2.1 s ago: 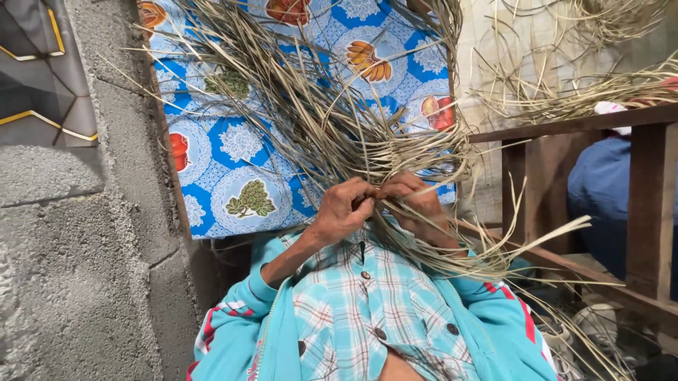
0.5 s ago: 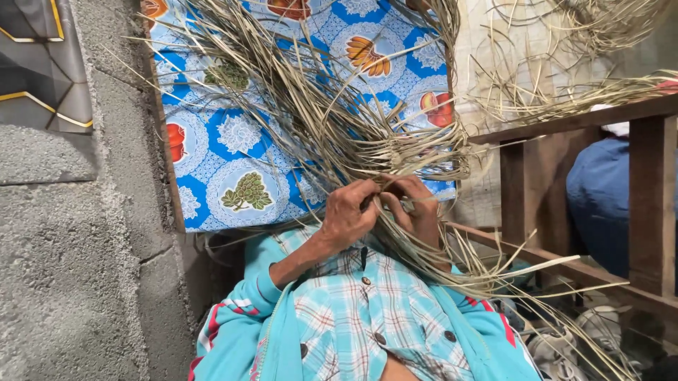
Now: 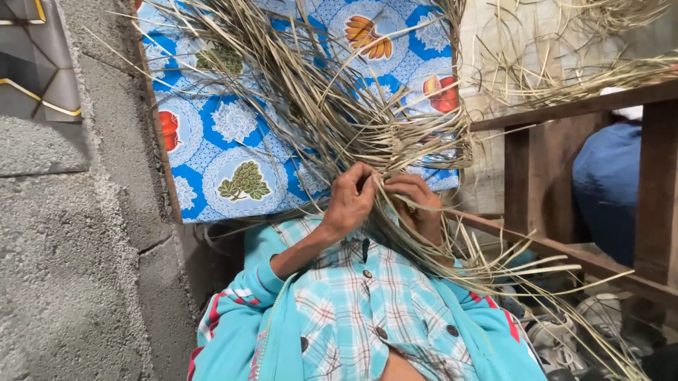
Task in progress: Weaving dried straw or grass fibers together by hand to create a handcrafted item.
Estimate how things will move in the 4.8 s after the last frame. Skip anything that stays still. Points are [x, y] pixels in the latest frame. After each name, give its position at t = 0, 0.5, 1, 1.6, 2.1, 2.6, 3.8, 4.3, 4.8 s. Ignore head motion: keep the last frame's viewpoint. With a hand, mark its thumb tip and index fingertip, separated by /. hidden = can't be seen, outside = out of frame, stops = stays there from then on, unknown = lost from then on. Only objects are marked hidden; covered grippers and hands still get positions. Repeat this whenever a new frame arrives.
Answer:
left hand: [372, 174]/[379, 183] [378, 184]/[379, 180] [378, 178]/[381, 184] [385, 183]/[382, 191] [386, 181]/[386, 176] [378, 188]/[379, 179] [255, 125]/[214, 111] [382, 170]/[367, 143] [369, 182]/[369, 182]
right hand: [389, 190]/[385, 183] [397, 163]/[396, 160] [389, 188]/[392, 188] [470, 188]/[458, 178] [388, 187]/[386, 170] [383, 201]/[389, 194] [429, 180]/[426, 164] [394, 188]/[393, 189] [383, 189]/[384, 191]

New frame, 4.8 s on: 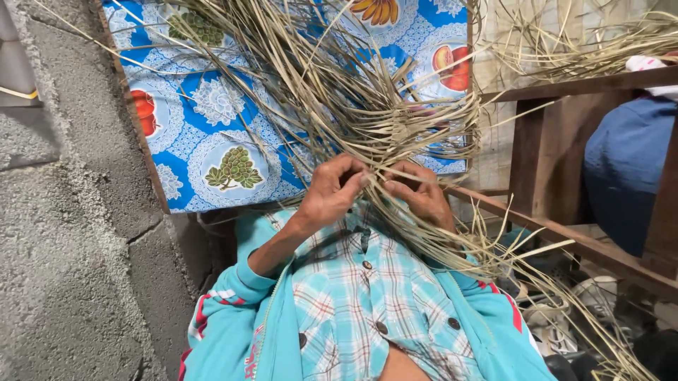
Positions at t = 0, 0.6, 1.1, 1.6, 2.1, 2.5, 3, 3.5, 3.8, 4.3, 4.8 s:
left hand: [369, 176]/[370, 176] [354, 175]/[362, 175] [365, 179]/[374, 181] [372, 180]/[374, 187] [374, 175]/[379, 177] [377, 172]/[382, 180] [382, 178]/[383, 184] [380, 184]/[379, 188] [383, 187]/[383, 190] [382, 185]/[380, 191] [372, 183]/[370, 190]
right hand: [385, 183]/[385, 185] [370, 188]/[374, 172] [377, 193]/[373, 185] [377, 183]/[377, 180] [378, 177]/[380, 172] [383, 192]/[385, 181] [387, 179]/[386, 169] [405, 161]/[406, 153] [398, 180]/[398, 184] [392, 196]/[391, 189] [514, 254]/[494, 241]

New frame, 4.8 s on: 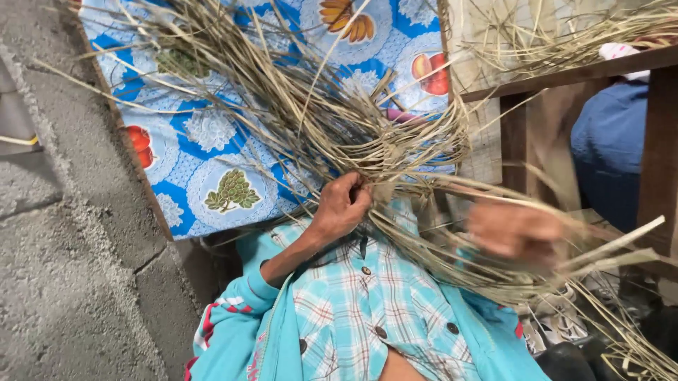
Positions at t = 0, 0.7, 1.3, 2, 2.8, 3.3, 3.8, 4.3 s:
partly woven bundle of straw: [383, 151] [374, 152] [375, 150] [380, 154] [376, 152] [379, 151] [375, 151] [367, 152]
left hand: [364, 190]/[363, 197] [369, 190]/[369, 184] [366, 186]/[362, 185] [373, 192]/[370, 192] [370, 190]/[366, 189] stops
right hand: [506, 245]/[485, 235] [376, 195]/[372, 180] [365, 196]/[369, 182] [645, 217]/[608, 181] outside outside/[677, 195] [435, 199]/[426, 187] [366, 200]/[362, 183]

